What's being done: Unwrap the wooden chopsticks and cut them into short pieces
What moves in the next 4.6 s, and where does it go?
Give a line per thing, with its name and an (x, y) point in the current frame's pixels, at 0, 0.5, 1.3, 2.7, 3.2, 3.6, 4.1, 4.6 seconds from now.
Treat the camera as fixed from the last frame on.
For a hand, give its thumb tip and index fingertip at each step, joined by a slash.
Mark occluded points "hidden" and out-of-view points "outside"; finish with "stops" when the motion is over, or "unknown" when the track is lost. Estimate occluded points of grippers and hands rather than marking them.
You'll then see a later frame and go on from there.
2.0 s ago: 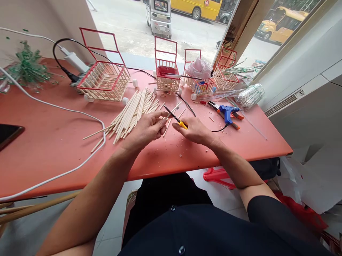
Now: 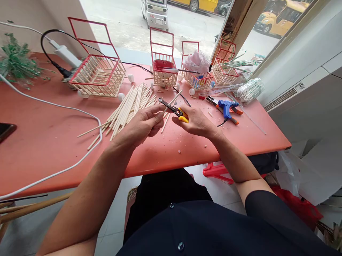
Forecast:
yellow-handled wire cutters: (177, 112) (181, 105) (191, 95) (190, 96) (190, 97) stops
wooden chopstick: (171, 103) (165, 108) hidden hidden hidden hidden hidden hidden
wooden chopstick: hidden hidden hidden (153, 104) (153, 99) (150, 98) (150, 103) (153, 104)
left hand: (172, 116)/(169, 115) (169, 115)/(172, 112) (151, 99)/(147, 102) (160, 104)/(161, 101) (160, 101)/(159, 104) (164, 112)/(160, 114) (164, 116)/(162, 119) (161, 118)/(164, 120)
right hand: (170, 118)/(183, 119) (170, 107)/(181, 118) (176, 91)/(182, 108) (174, 94)/(182, 108) (177, 94)/(182, 109) (173, 96)/(180, 109) stops

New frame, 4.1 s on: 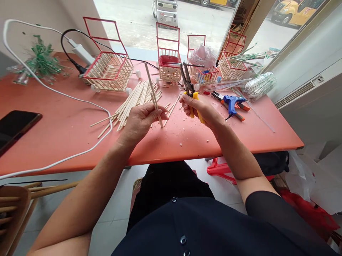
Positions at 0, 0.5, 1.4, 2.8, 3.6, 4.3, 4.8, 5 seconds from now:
yellow-handled wire cutters: (190, 91) (190, 91) (178, 109) (178, 111) (172, 113) (176, 108) (173, 110) (172, 110)
wooden chopstick: (154, 96) (157, 97) (159, 111) (162, 113) (156, 116) (160, 109) (158, 112) (157, 113)
left hand: (166, 109)/(165, 112) (164, 111)/(167, 113) (166, 123)/(166, 110) (163, 124)/(172, 112) (158, 126)/(165, 112) (161, 121)/(168, 107) (159, 124)/(167, 111) (159, 124)/(166, 111)
right hand: (175, 89)/(183, 102) (176, 90)/(182, 104) (169, 117)/(178, 121) (169, 117)/(178, 120) (166, 119)/(178, 121) (174, 111)/(179, 114) (175, 115)/(175, 116) (172, 114)/(175, 116)

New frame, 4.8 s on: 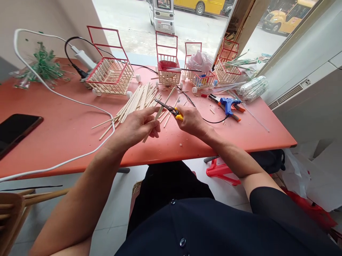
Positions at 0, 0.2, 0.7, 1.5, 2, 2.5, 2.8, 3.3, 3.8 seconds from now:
yellow-handled wire cutters: (173, 112) (172, 112) (176, 111) (174, 115) (177, 108) (189, 94) (194, 90) (195, 90) (198, 87)
wooden chopstick: (159, 114) (158, 115) (160, 115) (150, 104) (150, 106) (152, 105) (142, 105) (141, 109) (138, 104)
left hand: (160, 125)/(167, 113) (160, 124)/(166, 113) (168, 122)/(171, 111) (164, 112)/(158, 102) (168, 113)/(160, 113) (161, 109)/(160, 107) (149, 104)/(151, 99) (148, 105)/(146, 102) (148, 97)/(142, 99)
right hand: (174, 116)/(175, 117) (172, 116)/(174, 118) (167, 114)/(175, 119) (170, 112)/(166, 131) (174, 100)/(167, 124) (186, 82)/(171, 105) (192, 78)/(174, 97) (192, 77)/(175, 97) (195, 75)/(179, 91)

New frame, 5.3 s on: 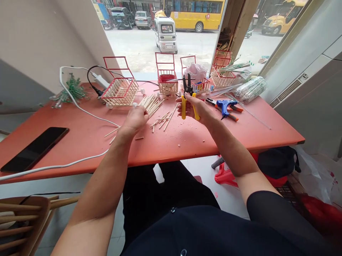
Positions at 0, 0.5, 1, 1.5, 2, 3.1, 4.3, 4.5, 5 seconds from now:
yellow-handled wire cutters: (189, 94) (190, 94) (194, 92) (197, 90) (203, 91) (182, 103) (183, 102) (183, 101) (188, 96)
small bunch of wooden chopsticks: hidden (148, 103) (156, 103) (164, 102) (172, 102) (175, 112) (175, 117) stops
left hand: (146, 118)/(149, 119) (156, 103)/(153, 106) unknown
right hand: (183, 87)/(177, 100) (184, 86)/(178, 99) (190, 81)/(179, 93) (195, 85)/(186, 94) (200, 79)/(190, 89) (171, 106)/(177, 110) (173, 108)/(178, 111) (171, 107)/(179, 111) (175, 99)/(182, 106)

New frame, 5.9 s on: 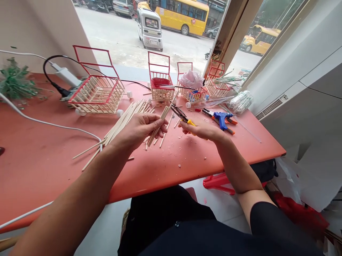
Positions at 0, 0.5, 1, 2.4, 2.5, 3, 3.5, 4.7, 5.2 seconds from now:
yellow-handled wire cutters: (183, 117) (182, 121) (181, 122) (179, 123) (179, 123) (178, 122) (176, 121) (180, 119) (180, 118)
small bunch of wooden chopsticks: (160, 122) (161, 128) (161, 129) (160, 129) (160, 130) (161, 128) (161, 126) (164, 117) (163, 116)
left hand: (171, 121)/(167, 125) (172, 127)/(168, 130) (173, 130)/(169, 131) (170, 130)/(167, 131) (170, 129)/(167, 130) (169, 128)/(167, 129) (169, 128)/(165, 133) (157, 120)/(160, 123) (158, 120)/(159, 125)
right hand: (175, 123)/(184, 131) (172, 127)/(179, 132) (172, 126)/(180, 133) (171, 126)/(184, 133) (171, 126)/(184, 133) (170, 124)/(180, 132) (169, 124)/(179, 130) (169, 119)/(175, 132) (169, 119)/(177, 131)

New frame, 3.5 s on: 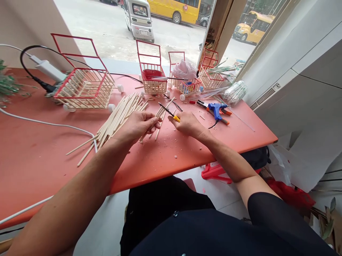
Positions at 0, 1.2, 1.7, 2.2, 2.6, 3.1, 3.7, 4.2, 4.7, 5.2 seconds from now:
yellow-handled wire cutters: (171, 114) (174, 110) (174, 110) (174, 109) (174, 110) (173, 113) (176, 108) stops
small bunch of wooden chopsticks: (156, 118) (157, 109) (156, 109) (155, 109) (155, 109) (152, 112) (145, 108) hidden hidden hidden
left hand: (163, 121)/(159, 125) (151, 113)/(154, 115) (151, 112)/(152, 118) (156, 111)/(154, 120) (156, 112)/(154, 121) (157, 116)/(157, 124) (155, 111)/(156, 116) (131, 121)/(128, 123) (130, 126)/(127, 126) (132, 122)/(131, 123)

